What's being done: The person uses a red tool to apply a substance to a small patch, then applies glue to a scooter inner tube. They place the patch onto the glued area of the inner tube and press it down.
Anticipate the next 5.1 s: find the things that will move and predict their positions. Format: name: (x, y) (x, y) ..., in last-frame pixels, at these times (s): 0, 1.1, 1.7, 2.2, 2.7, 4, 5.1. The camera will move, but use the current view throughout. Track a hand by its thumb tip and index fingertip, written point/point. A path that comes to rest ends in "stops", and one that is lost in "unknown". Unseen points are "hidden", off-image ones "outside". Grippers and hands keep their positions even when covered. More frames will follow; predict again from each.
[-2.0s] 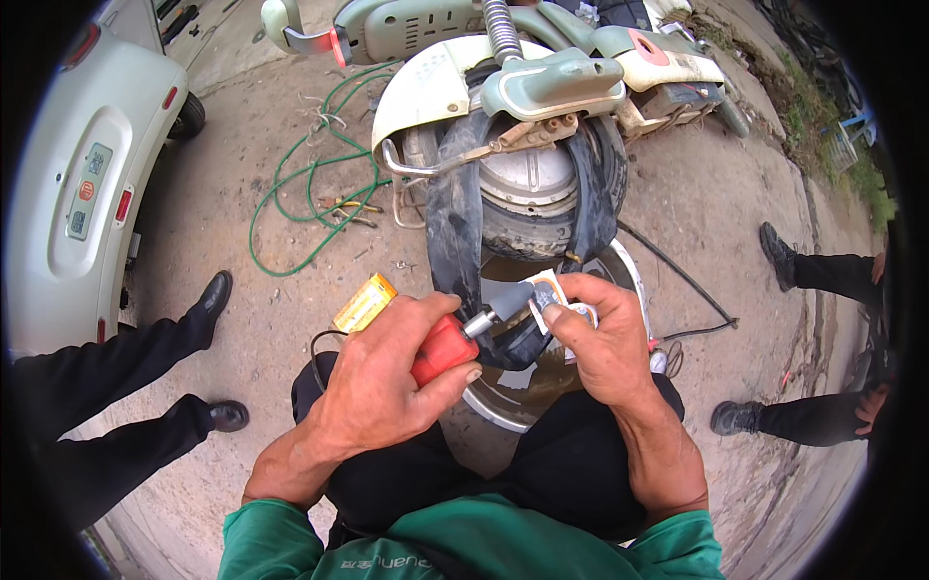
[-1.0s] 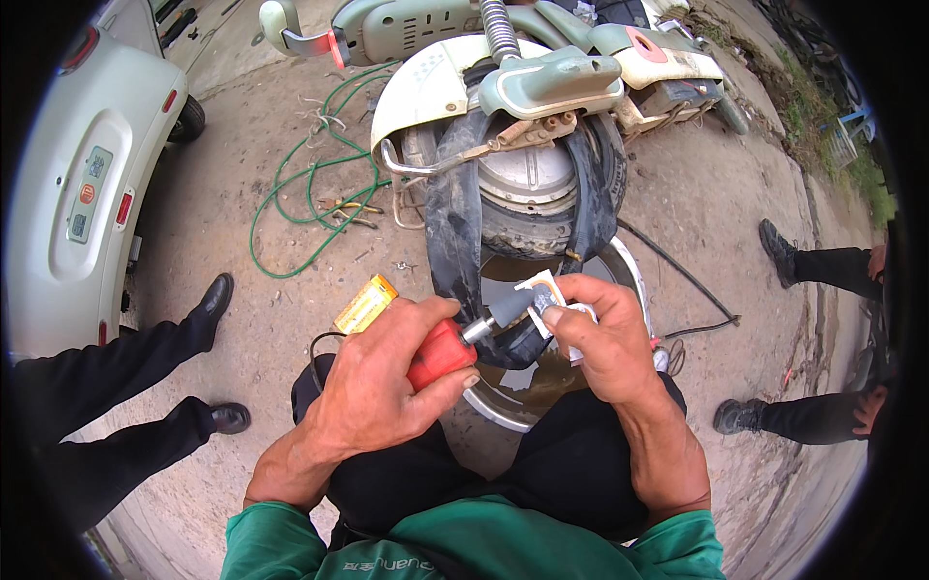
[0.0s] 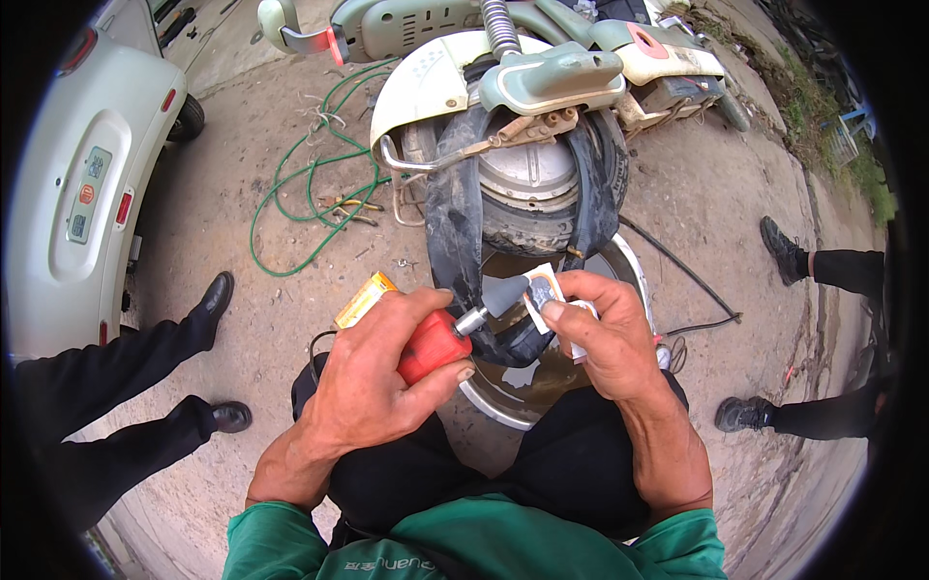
tire patch on white backing: (543, 296) (535, 295) (534, 305) (519, 304) (528, 304) stops
left hand: (462, 370)/(445, 299) (463, 377)/(453, 308) (456, 373)/(446, 304) (445, 371)/(435, 306) (459, 383)/(452, 317) (450, 368)/(437, 301) (453, 381)/(444, 315)

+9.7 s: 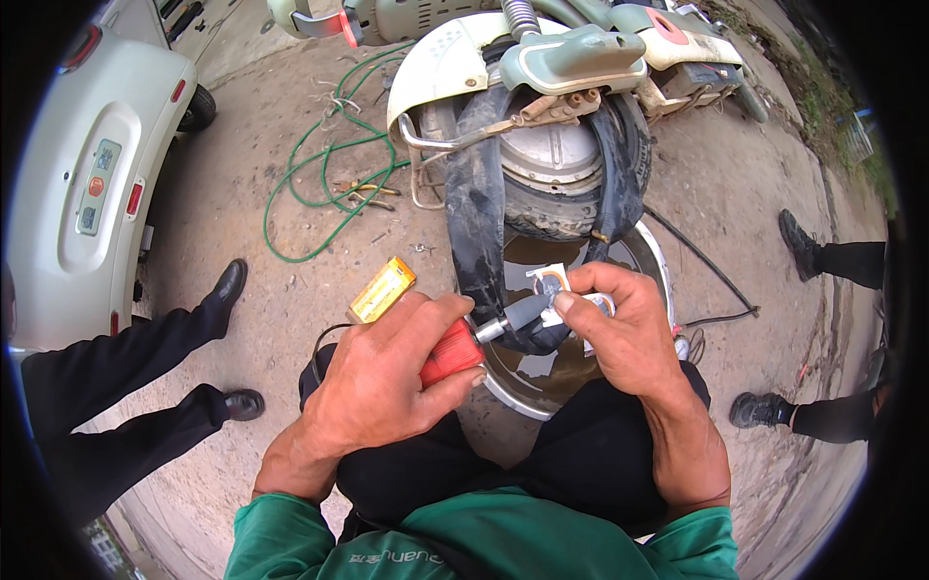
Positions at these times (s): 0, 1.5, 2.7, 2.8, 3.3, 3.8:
red rotary grinder with gray cone tip: (450, 349) (439, 339) (421, 343) (426, 339) (424, 354) (452, 328)
tire patch on white backing: (550, 290) (553, 296) (580, 272) (588, 262) (590, 272) (586, 279)
left hand: (465, 377)/(462, 305) (464, 365)/(457, 296) (461, 384)/(441, 291) (463, 383)/(449, 294) (462, 413)/(458, 311) (480, 371)/(474, 281)
right hand: (558, 299)/(550, 294) (559, 302)/(549, 303) (571, 287)/(564, 275) (577, 277)/(570, 265) (577, 286)/(572, 276) (576, 291)/(570, 287)

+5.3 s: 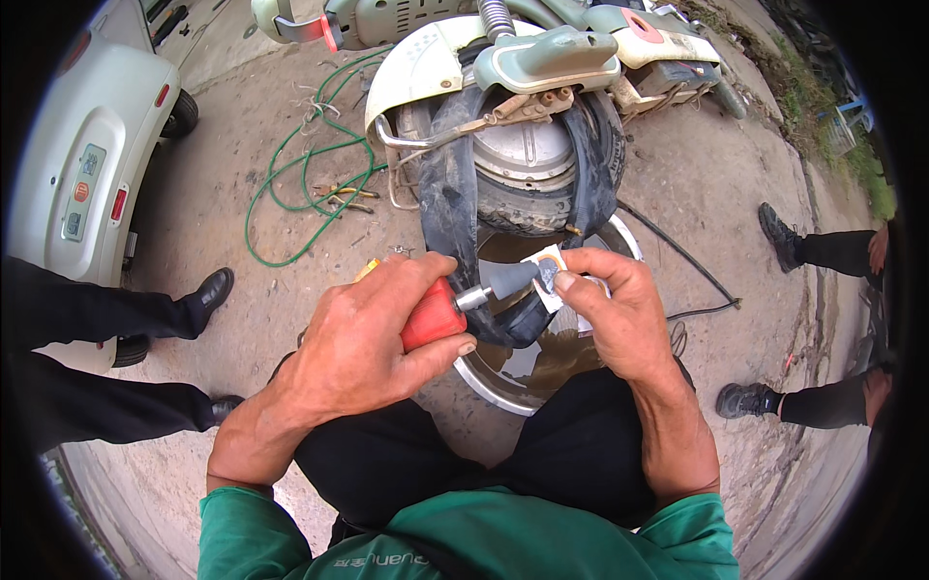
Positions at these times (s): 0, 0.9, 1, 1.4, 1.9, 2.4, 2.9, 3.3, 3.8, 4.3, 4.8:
red rotary grinder with gray cone tip: (430, 315) (428, 314) (425, 308) (433, 320) (428, 314) (428, 311) (438, 329) (433, 324) (436, 328) (428, 317) (438, 334)
left hand: (460, 348)/(449, 266) (459, 345)/(445, 269) (458, 340)/(442, 263) (456, 354)/(449, 277) (455, 348)/(445, 272) (455, 344)/(447, 266) (455, 364)/(455, 287) (453, 358)/(450, 282) (454, 361)/(454, 286) (447, 351)/(443, 275) (462, 366)/(460, 290)
right hand: (552, 281)/(538, 270) (548, 282)/(535, 274) (548, 282)/(535, 274) (549, 283)/(534, 275) (547, 283)/(534, 275) (547, 283)/(534, 277) (546, 279)/(537, 278) (546, 275)/(538, 280) (545, 273)/(536, 284) stops

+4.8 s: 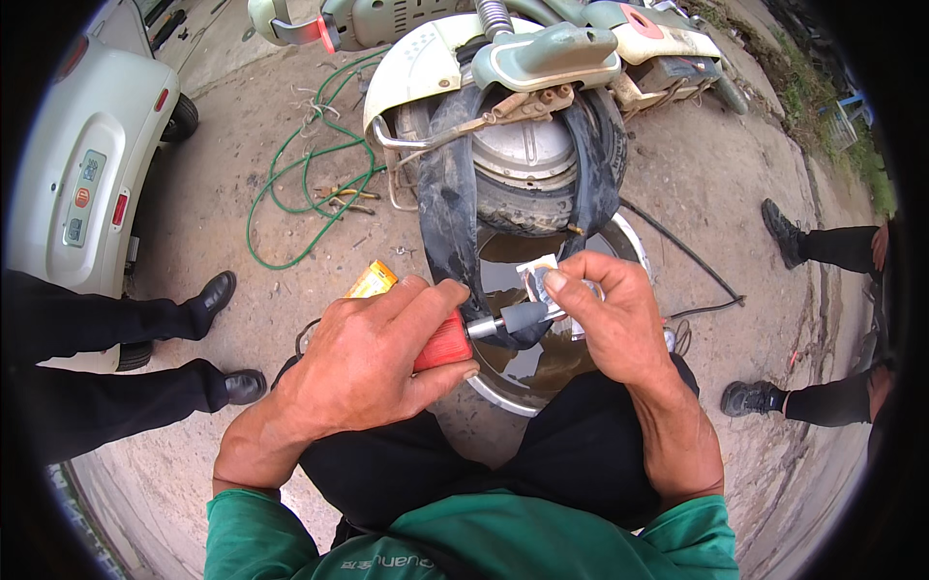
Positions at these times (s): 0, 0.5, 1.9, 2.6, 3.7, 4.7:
red rotary grinder with gray cone tip: (438, 338) (425, 320) (428, 320) (421, 311) stops
left hand: (463, 370)/(460, 293) (453, 348)/(443, 274) (448, 349)/(445, 275) (447, 339)/(438, 264) stops
right hand: (547, 278)/(540, 292) (553, 279)/(538, 268) (543, 293)/(535, 282) (541, 302)/(529, 285) (548, 305)/(529, 280) (550, 303)/(529, 282)

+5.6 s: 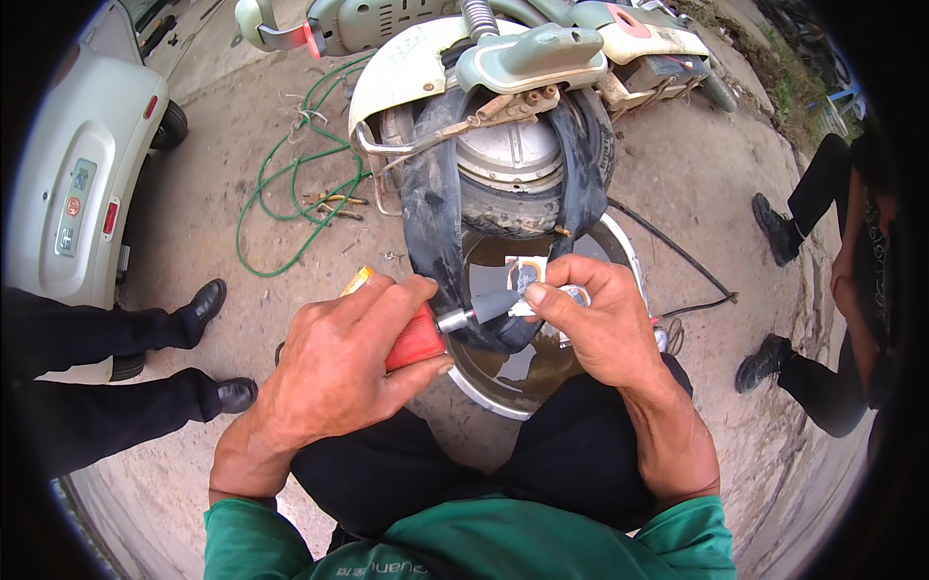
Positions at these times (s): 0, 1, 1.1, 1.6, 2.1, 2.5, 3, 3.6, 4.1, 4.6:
tire patch on white backing: (527, 281) (523, 289) (524, 288) (526, 288) (525, 290) (522, 293) stops

